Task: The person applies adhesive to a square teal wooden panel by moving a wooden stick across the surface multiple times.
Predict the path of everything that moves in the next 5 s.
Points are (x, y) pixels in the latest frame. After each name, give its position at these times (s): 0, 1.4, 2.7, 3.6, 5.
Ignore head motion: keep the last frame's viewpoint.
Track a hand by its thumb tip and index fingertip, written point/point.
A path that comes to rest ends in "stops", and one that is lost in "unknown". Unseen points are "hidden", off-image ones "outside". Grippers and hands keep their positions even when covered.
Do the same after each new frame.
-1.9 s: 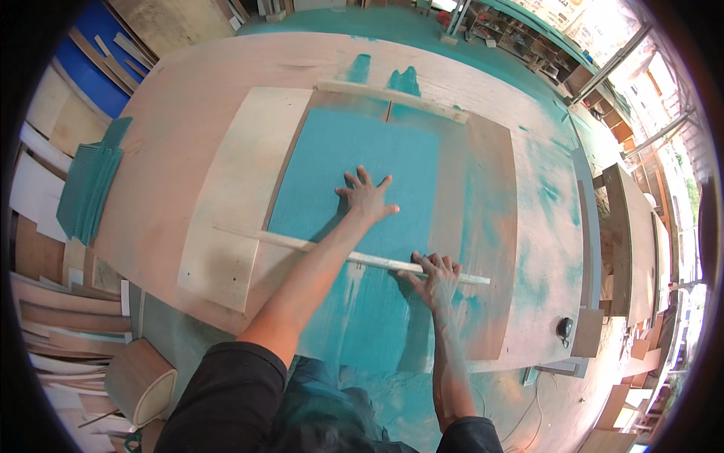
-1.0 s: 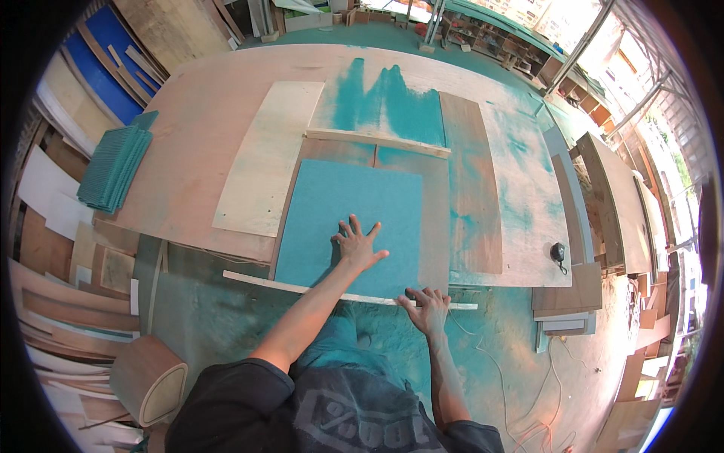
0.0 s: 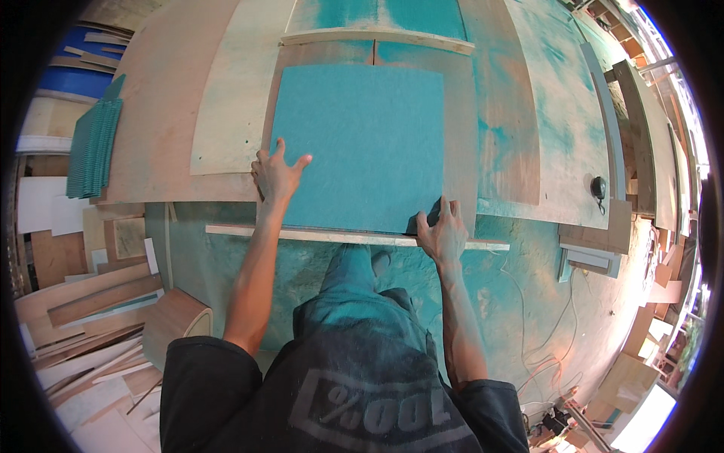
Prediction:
square teal panel: (359, 144) (360, 143) (364, 56) outside (352, 136)
wooden sled with stick rails: (355, 237) (355, 237) (375, 111) (375, 30) (355, 231)
left hand: (309, 158)/(278, 142) (308, 170)/(282, 153) (405, 81)/(385, 53) (404, 17)/outside (386, 171)/(367, 135)
right hand: (423, 215)/(446, 197) (420, 214)/(441, 203) (420, 127)/(427, 113) (415, 45)/(423, 41) (413, 221)/(431, 222)

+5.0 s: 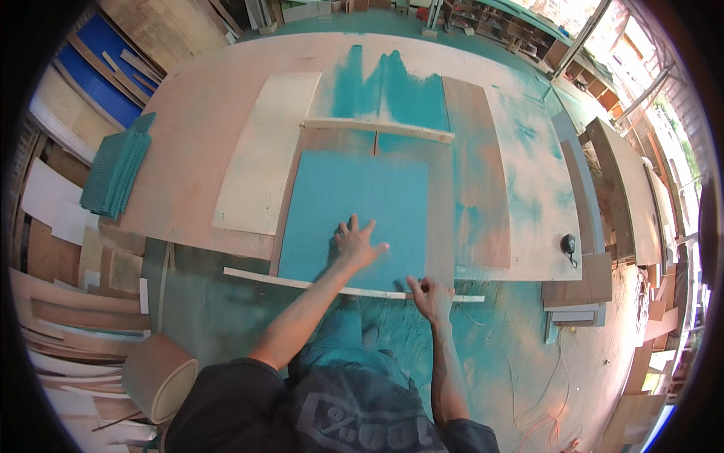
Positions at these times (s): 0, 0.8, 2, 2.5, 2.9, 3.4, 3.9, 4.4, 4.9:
square teal panel: (356, 217) (364, 219) (360, 219) (363, 222) (366, 188) (374, 135) (376, 93) (369, 136) (363, 217)
wooden sled with stick rails: (353, 291) (353, 291) (353, 291) (360, 295) (364, 254) (377, 178) (382, 128) (373, 187) (357, 292)
left hand: (382, 248)/(368, 217) (320, 232)/(289, 217) (348, 232)/(336, 216) (392, 237)/(381, 210) (396, 202)/(384, 178) (400, 141)/(389, 124) (403, 100)/(393, 87) (400, 146)/(389, 128) (393, 236)/(382, 208)
right hand: (403, 289)/(418, 291) (411, 275)/(433, 262) (404, 286)/(426, 267) (401, 309)/(412, 291) (407, 264)/(409, 254) (410, 187)/(415, 183) (412, 134)/(418, 133) (411, 195)/(417, 188) (400, 303)/(409, 293)

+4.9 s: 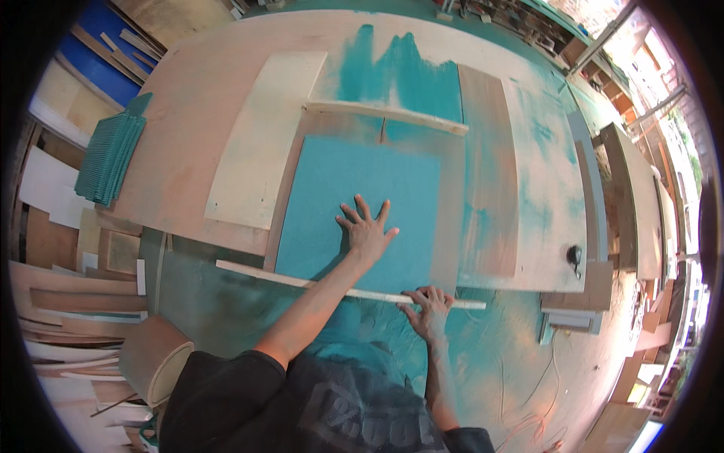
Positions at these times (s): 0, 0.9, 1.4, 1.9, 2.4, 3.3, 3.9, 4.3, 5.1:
square teal panel: (362, 211) (364, 214) (368, 217) (366, 217) (366, 216) (375, 150) (382, 96) (385, 73) (370, 174)
wooden sled with stick rails: (352, 292) (351, 298) (351, 298) (351, 298) (353, 297) (370, 219) (384, 141) (387, 111) (362, 247)
left hand: (393, 233)/(383, 202) (320, 221)/(300, 200) (319, 227)/(300, 205) (313, 233)/(296, 209) (395, 248)/(380, 211) (403, 178)/(388, 146) (408, 113)/(394, 91) (411, 91)/(396, 71) (399, 204)/(383, 169)
right hand: (397, 306)/(406, 296) (419, 274)/(436, 265) (421, 277)/(435, 272) (420, 277)/(432, 273) (394, 309)/(403, 292) (404, 227)/(412, 218) (411, 146)/(418, 143) (410, 120)/(419, 119) (394, 259)/(406, 251)

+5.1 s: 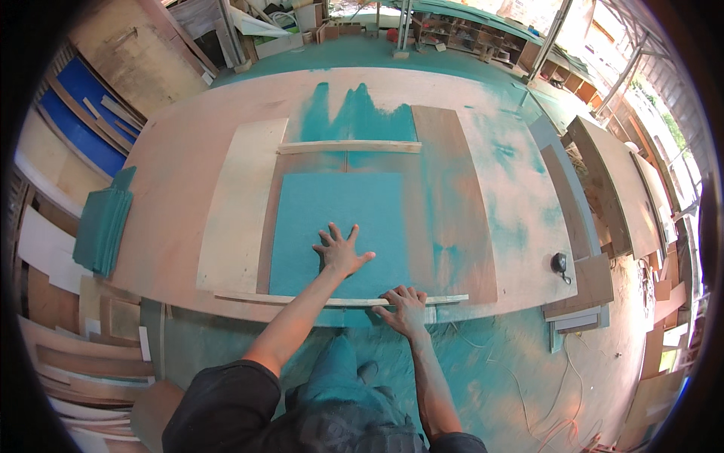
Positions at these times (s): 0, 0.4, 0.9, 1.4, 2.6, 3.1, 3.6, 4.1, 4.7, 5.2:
square teal panel: (340, 232) (341, 273) (342, 275) (346, 274) (345, 275) (346, 275) (345, 276) (345, 275) (346, 235) (347, 170)
wooden sled with stick rails: (342, 302) (339, 349) (337, 350) (337, 350) (337, 350) (337, 350) (337, 350) (337, 350) (341, 302) (347, 220)
left hand: (372, 256)/(353, 225) (376, 298)/(356, 263) (302, 286)/(279, 269) (302, 288)/(278, 273) (300, 292)/(277, 278) (298, 291)/(277, 278) (302, 299)/(275, 285) (372, 287)/(354, 258) (371, 244)/(355, 217) (370, 178)/(356, 157)
right hand: (373, 308)/(384, 299) (377, 353)/(388, 344) (393, 320)/(417, 307) (397, 323)/(420, 306) (399, 324)/(421, 307) (398, 324)/(420, 308) (399, 324)/(419, 313) (376, 352)/(388, 331) (373, 308)/(377, 297) (370, 224)/(377, 216)

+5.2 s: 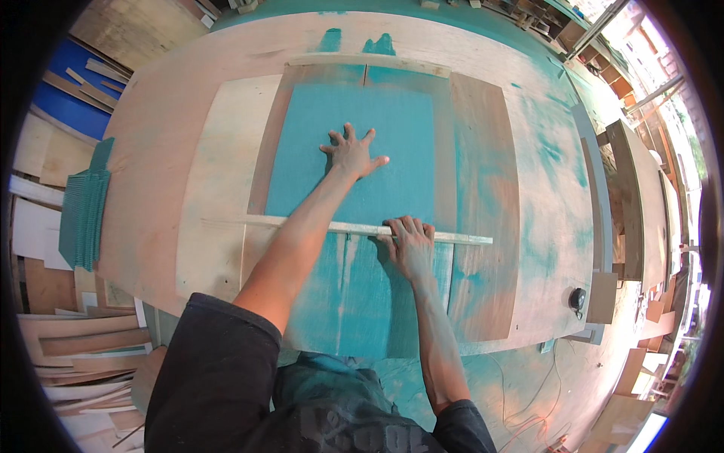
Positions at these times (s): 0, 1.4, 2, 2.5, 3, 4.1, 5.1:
square teal panel: (355, 147) (344, 233) (338, 285) (342, 292) (345, 294) (347, 296) (343, 291)
wooden sled with stick rails: (351, 228) (335, 329) (327, 372) (330, 376) stops
left hand: (385, 162)/(369, 130) (379, 253)/(362, 214) (362, 305)/(348, 268) (292, 290)/(266, 273) (295, 295)/(267, 277) (295, 298)/(268, 280) (371, 302)/(352, 265)
right hand: (380, 234)/(389, 222) (370, 336)/(381, 326) (365, 378)/(377, 368) (404, 349)/(425, 334) (409, 352)/(429, 337) (411, 354)/(426, 344) (367, 385)/(374, 375)

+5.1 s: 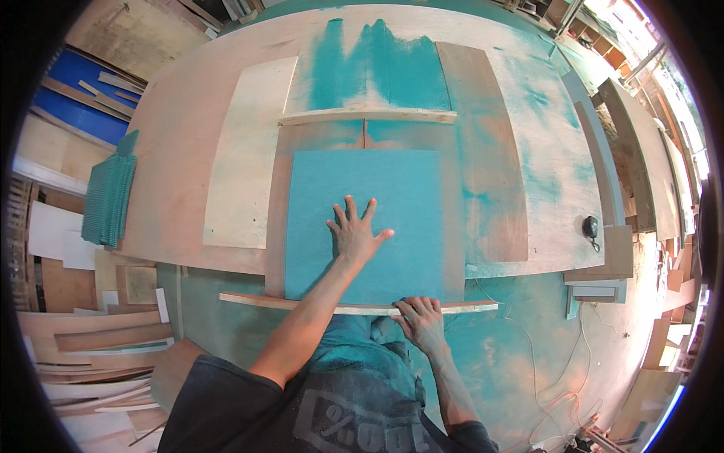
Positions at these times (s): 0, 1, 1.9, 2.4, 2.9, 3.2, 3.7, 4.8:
square teal panel: (364, 223) (367, 117) (368, 77) (365, 156) (367, 218) stops
wooden sled with stick rails: (358, 309) (368, 173) (370, 117) (360, 232) (357, 307) stops
left hand: (391, 231)/(371, 198) (387, 120)/(370, 97) (387, 80)/(371, 63) (389, 163)/(370, 135) (392, 226)/(373, 193) (358, 222)/(332, 196) (324, 230)/(293, 213) (352, 236)/(333, 206)
right hand: (394, 315)/(399, 303) (393, 179)/(404, 172) (395, 122)/(403, 120) (394, 237)/(406, 228) (394, 312)/(407, 302) (424, 278)/(443, 272) (430, 275)/(449, 264) (423, 282)/(446, 265)

